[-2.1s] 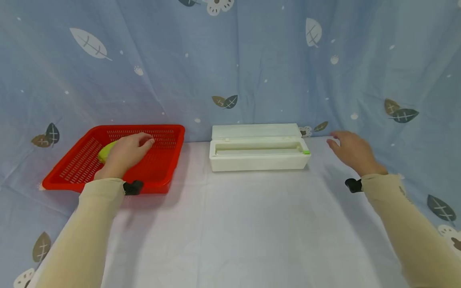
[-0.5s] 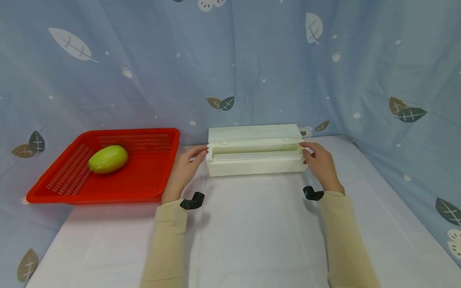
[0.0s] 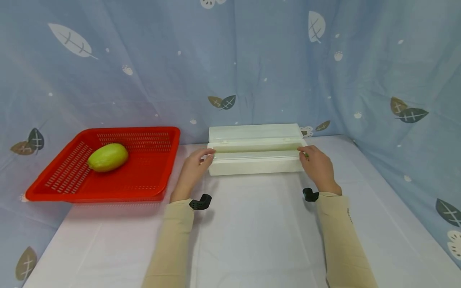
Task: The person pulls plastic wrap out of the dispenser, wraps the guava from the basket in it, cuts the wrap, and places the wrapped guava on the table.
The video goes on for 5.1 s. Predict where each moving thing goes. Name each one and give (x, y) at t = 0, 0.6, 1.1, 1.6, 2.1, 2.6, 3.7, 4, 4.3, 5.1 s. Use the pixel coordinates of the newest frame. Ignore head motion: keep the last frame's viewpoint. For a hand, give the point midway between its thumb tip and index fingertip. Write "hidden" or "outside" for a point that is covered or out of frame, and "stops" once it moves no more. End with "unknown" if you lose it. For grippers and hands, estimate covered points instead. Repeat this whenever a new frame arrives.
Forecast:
clear plastic wrap: (256, 154) (258, 155) (258, 156) (259, 156) (259, 155) (259, 155) (260, 155) (261, 155) (261, 155) (262, 162)
left hand: (211, 153) (221, 160) (220, 160) (219, 158) (219, 157) (218, 155) (219, 153) (219, 153) (219, 156) (218, 170)
right hand: (299, 152) (297, 155) (298, 156) (299, 155) (300, 153) (302, 152) (306, 149) (306, 147) (307, 149) (309, 166)

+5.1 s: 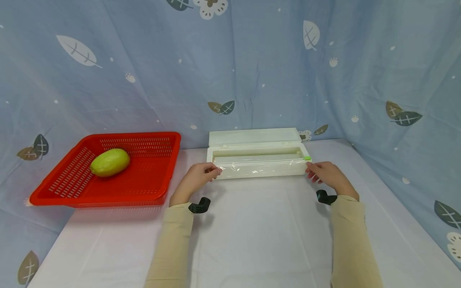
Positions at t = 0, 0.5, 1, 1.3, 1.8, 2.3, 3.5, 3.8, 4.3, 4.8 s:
left hand: (218, 174) (219, 179) (225, 176) (224, 175) (222, 173) (222, 170) (221, 166) (221, 164) (218, 159) (217, 158)
right hand: (308, 169) (301, 173) (300, 169) (300, 168) (299, 164) (301, 160) (304, 157) (305, 157) (306, 154) (308, 152)

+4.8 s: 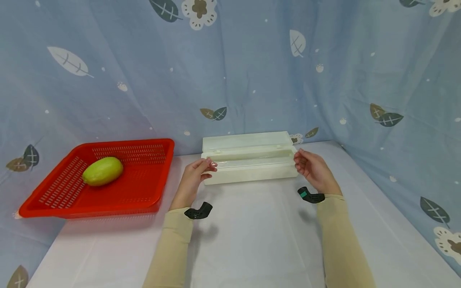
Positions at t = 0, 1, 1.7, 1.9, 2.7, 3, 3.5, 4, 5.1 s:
left hand: (210, 162) (207, 159) (206, 158) (205, 158) (205, 158) stops
right hand: (298, 154) (297, 152) (300, 149) (301, 149) (302, 148) (301, 148) (303, 146) (303, 146) (306, 144)

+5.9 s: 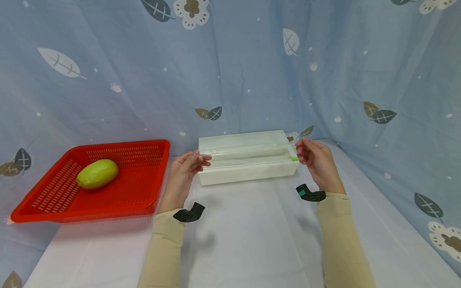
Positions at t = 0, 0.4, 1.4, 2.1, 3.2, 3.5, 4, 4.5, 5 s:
left hand: (197, 157) (197, 156) (196, 155) (193, 154) (192, 152) (191, 152) (190, 151) (188, 152) (183, 152)
right hand: (301, 143) (301, 143) (302, 141) (303, 141) (307, 139) (307, 140) (309, 138) (309, 140) (304, 146)

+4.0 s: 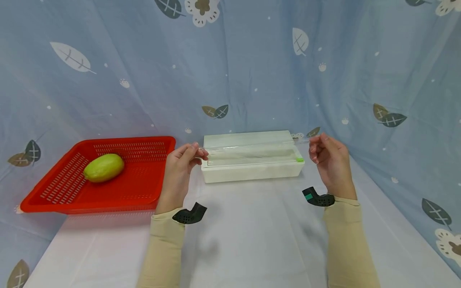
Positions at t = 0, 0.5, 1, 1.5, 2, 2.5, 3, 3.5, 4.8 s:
left hand: (197, 149) (195, 149) (190, 149) (189, 147) (187, 147) (185, 147) (183, 146) (185, 146) (181, 147)
right hand: (317, 139) (317, 140) (312, 146) (312, 146) (316, 146) (318, 146) (320, 146) (318, 146) (331, 146)

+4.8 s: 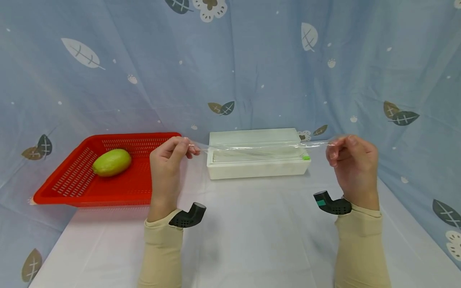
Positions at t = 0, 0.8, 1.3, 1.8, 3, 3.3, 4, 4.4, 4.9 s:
clear plastic wrap: (261, 150) (261, 151) (262, 152) (263, 154) (265, 161) (264, 165) (263, 187) (264, 201) (263, 214)
left hand: (187, 144) (184, 145) (180, 150) (180, 151) (183, 160) (182, 172) (188, 209) (195, 236) (206, 259)
right hand: (340, 143) (348, 145) (352, 148) (355, 148) (357, 149) (362, 152) (365, 193) (358, 227) (348, 251)

